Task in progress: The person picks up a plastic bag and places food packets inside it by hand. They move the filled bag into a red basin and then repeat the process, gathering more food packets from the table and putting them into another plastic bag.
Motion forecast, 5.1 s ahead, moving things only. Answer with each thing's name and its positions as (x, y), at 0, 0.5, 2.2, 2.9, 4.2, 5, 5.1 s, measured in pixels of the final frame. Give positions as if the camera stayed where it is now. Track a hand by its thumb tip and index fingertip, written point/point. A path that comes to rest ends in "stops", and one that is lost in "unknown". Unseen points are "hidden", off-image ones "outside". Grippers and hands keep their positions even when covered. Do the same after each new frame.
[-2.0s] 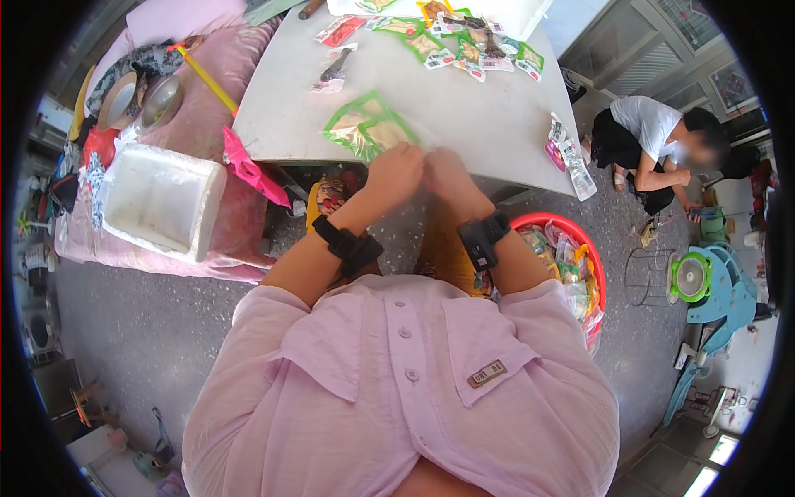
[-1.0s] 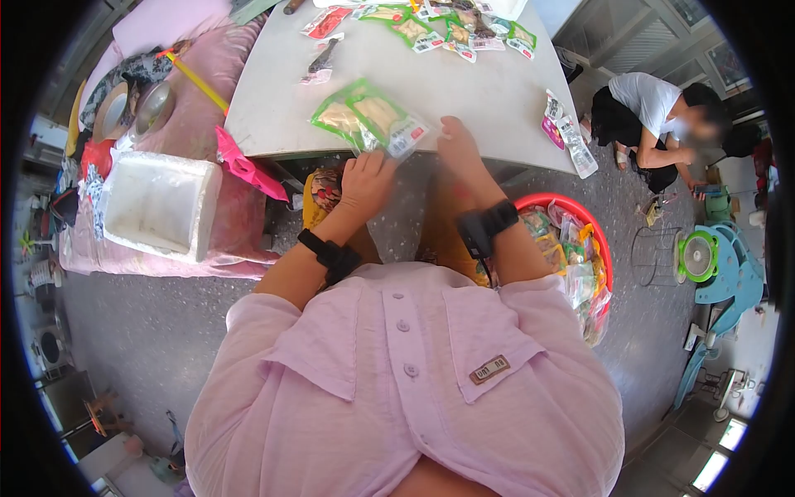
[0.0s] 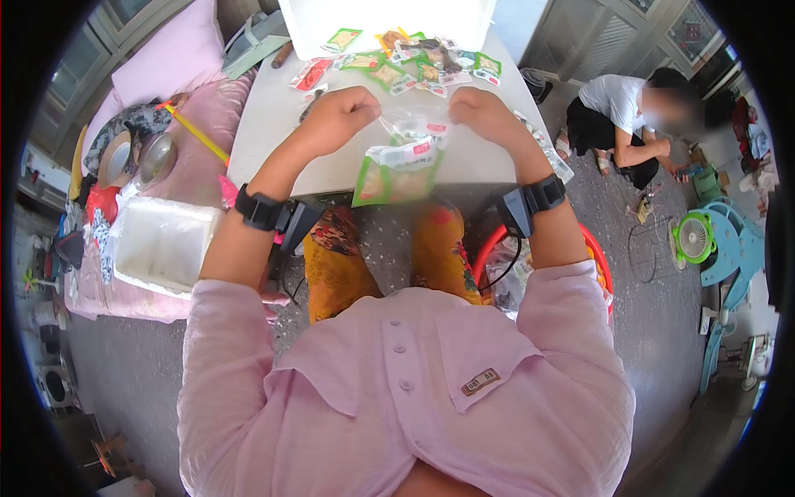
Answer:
clear bag of green food packets: (400, 162) (420, 142) (592, 308) hidden hidden hidden hidden
clear plastic bag: hidden hidden hidden hidden hidden (218, 222) (267, 212)
left hand: (372, 110)/(370, 112) (403, 111)/(397, 108) (363, 212)/(361, 210) (197, 262)/(195, 260) (187, 254)/(189, 257) (253, 223)/(250, 230) (305, 224)/(302, 230)
right hand: (457, 106)/(456, 113) (477, 109)/(478, 102) (589, 280)/(589, 281) (461, 194)/(462, 191) (457, 204)/(457, 201) (371, 199)/(368, 195) (339, 204)/(337, 204)

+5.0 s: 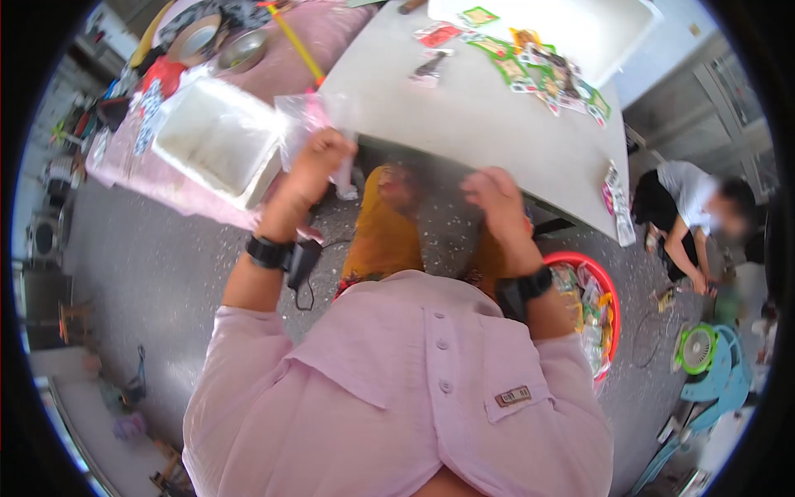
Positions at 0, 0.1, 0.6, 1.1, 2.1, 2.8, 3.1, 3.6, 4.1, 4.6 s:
clear plastic bag: (311, 130) (370, 143) (433, 163) (440, 108) (438, 105) (446, 120) (441, 119) (443, 123) (447, 125) (457, 127)
dark meat packet: (565, 81) (565, 81) (565, 81) (565, 81) (545, 103) (501, 139) (498, 143) (523, 160) (526, 160) (517, 163)
left hand: (348, 148)/(343, 154) (405, 172)/(400, 178) (445, 169)/(437, 172) (461, 124)/(460, 116) (469, 137)/(470, 129) (479, 145)/(475, 144) (477, 141)/(472, 142) (479, 141)/(475, 141) (483, 143)/(479, 143) (490, 144)/(485, 142)
right hand: (480, 179)/(475, 173) (451, 170)/(444, 168) (461, 159)/(455, 164) (475, 118)/(476, 123) (553, 116)/(557, 115) (529, 143)/(539, 144) (526, 131)/(529, 135) (562, 172)/(559, 174) (562, 168)/(559, 172) (552, 171)/(550, 175)

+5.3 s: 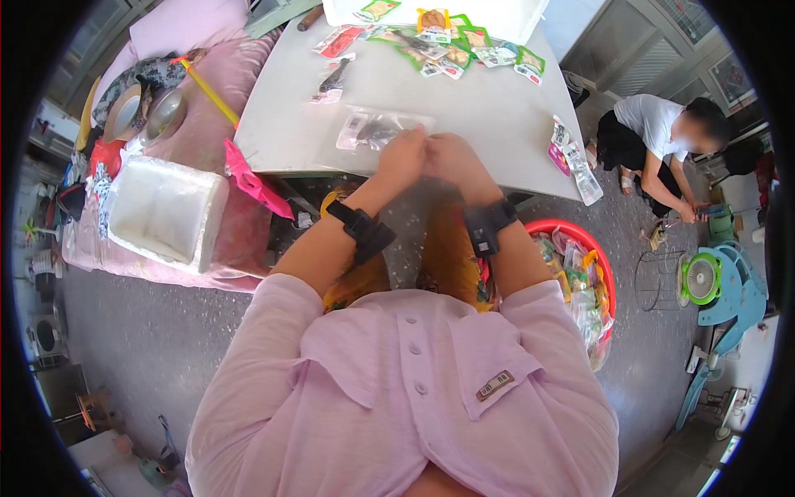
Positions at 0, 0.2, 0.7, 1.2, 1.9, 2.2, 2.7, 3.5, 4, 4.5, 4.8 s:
clear plastic bag: (373, 139) (366, 129) (372, 128) (372, 128) (378, 134) (378, 132) (376, 130) (378, 113) (378, 113) (378, 113) (373, 133)
dark meat packet: (373, 130) (361, 117) (369, 118) (369, 118) (369, 118) (368, 121) (368, 124) (383, 121) stops
dark meat packet: (332, 80) (332, 80) (334, 73) (450, 141) (463, 155) (435, 138) (374, 134) stops
dark meat packet: (416, 45) (416, 45) (416, 45) (416, 45) (416, 45) (416, 45) (416, 45) (421, 36) (426, 32) (438, 152) (482, 153)
left hand: (423, 143)/(419, 142) (419, 139)/(414, 137) (327, 92)/(327, 85) (412, 160)/(426, 156) (414, 151)/(408, 150) (420, 149)/(413, 149) (414, 152)/(412, 150) (416, 58)/(419, 49) (406, 34)/(408, 32) (421, 115)/(426, 113) (423, 159)/(409, 148)
right hand: (421, 148)/(419, 148) (416, 141)/(406, 140) (453, 125)/(452, 122) (490, 133)/(467, 134) (492, 170)/(496, 164) (455, 158)/(458, 152) (425, 144)/(424, 148) (471, 133)/(471, 126) (471, 132)/(473, 125) (485, 145)/(469, 145) (520, 172)/(518, 170)

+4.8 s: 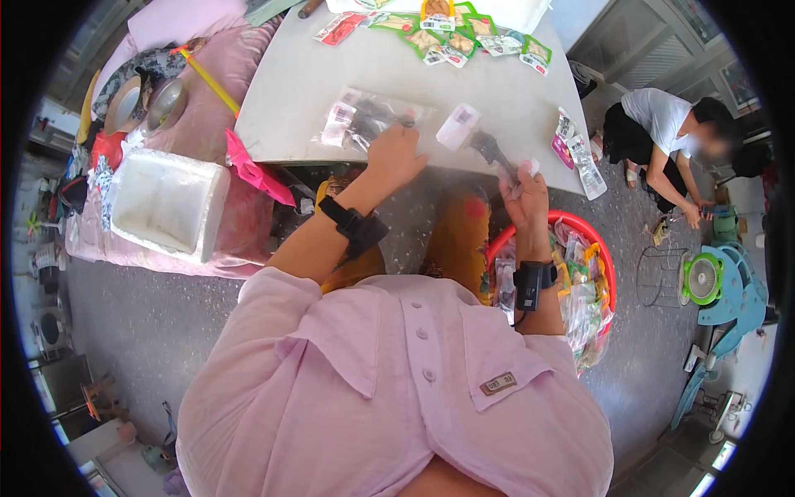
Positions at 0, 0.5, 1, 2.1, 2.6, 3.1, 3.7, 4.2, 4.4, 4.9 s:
clear plastic bag: (373, 124) (380, 126) (372, 126) (363, 123) (399, 155) (435, 232) (610, 317) (546, 346) (534, 343) (526, 341)
dark meat packet: (484, 144) (457, 148) (392, 125) hidden hidden hidden hidden hidden hidden hidden
left hand: (424, 150)/(410, 139) (411, 139)/(404, 141) (411, 145)/(405, 146) (381, 162)/(384, 152) (350, 105)/(352, 107) (428, 188)/(432, 180) (407, 192)/(405, 183) (392, 208)/(392, 201) (391, 210)/(390, 204) (389, 215)/(387, 207)
right hand: (522, 165)/(521, 163) (492, 162)/(491, 162) (421, 140)/(430, 135) (429, 129)/(422, 121) (462, 130)/(460, 132) (458, 239)/(472, 222) (616, 320)/(613, 317) (545, 351)/(546, 351) (529, 356)/(531, 359) (511, 362)/(515, 365)

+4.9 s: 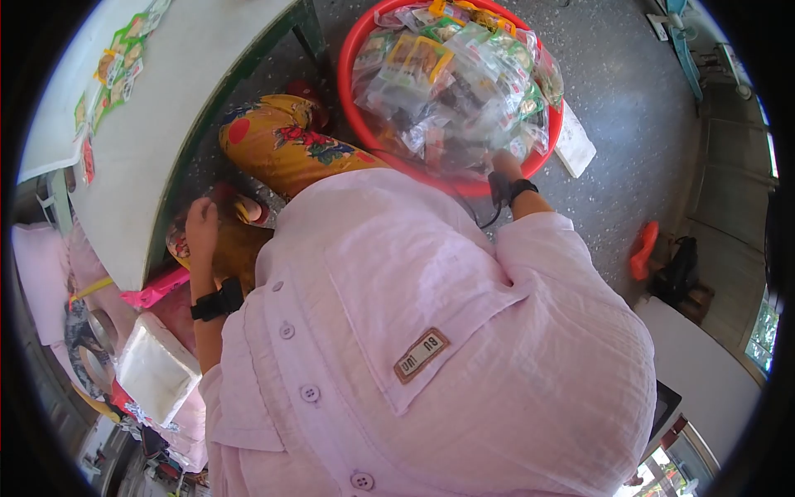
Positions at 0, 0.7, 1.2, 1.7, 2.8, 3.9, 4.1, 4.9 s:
clear plastic bag: hidden hidden hidden hidden (135, 276) (110, 236) (111, 225) (108, 217)
left hand: (211, 205)/(208, 200) (170, 231)/(165, 228) (157, 364)/(152, 368) (167, 359)/(169, 359) (132, 275)/(138, 276) (122, 217)/(120, 218) (114, 219)/(114, 218) (130, 193)/(124, 191)
right hand: (488, 159)/(495, 157) (466, 101)/(469, 105) (201, 135)/(201, 131) (204, 148)/(202, 145) (130, 263)/(136, 259) (115, 209)/(117, 212) (122, 190)/(126, 190) (133, 67)/(133, 65)

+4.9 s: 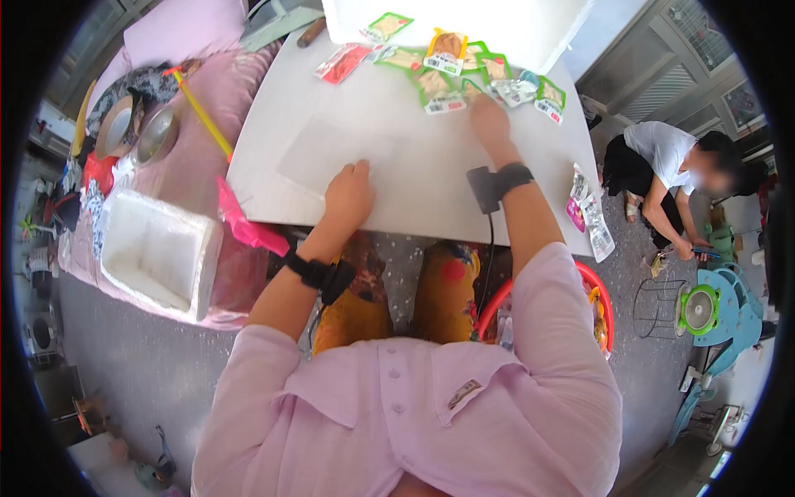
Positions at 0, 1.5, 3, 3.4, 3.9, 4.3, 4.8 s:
clear plastic bag: (325, 155) (350, 164) (349, 156) (351, 155) (344, 157) (297, 130) (287, 133)
green food packet: (475, 89) (361, 165) (358, 165) (359, 165) (353, 166) (302, 131) (292, 129)
green food packet: (437, 89) (437, 89) (403, 114) (384, 124) stops
green food packet: (473, 55) (473, 55) (473, 55) (465, 55) (427, 113) (420, 158) (420, 158)
green food packet: (496, 70) (496, 70) (496, 70) (489, 92) (480, 123) (467, 138) (453, 150)
left hand: (366, 183)/(363, 171) (397, 178)/(390, 179) (390, 192)/(388, 192) (390, 189)/(389, 189) (386, 191)/(384, 191) (315, 155)/(313, 157) (232, 201)/(225, 189)
right hand: (478, 108)/(477, 105) (399, 175)/(395, 177) (420, 93)/(425, 84) (465, 55)/(482, 52) (425, 123)/(428, 111) (497, 98)/(510, 91) (469, 140)/(473, 123)

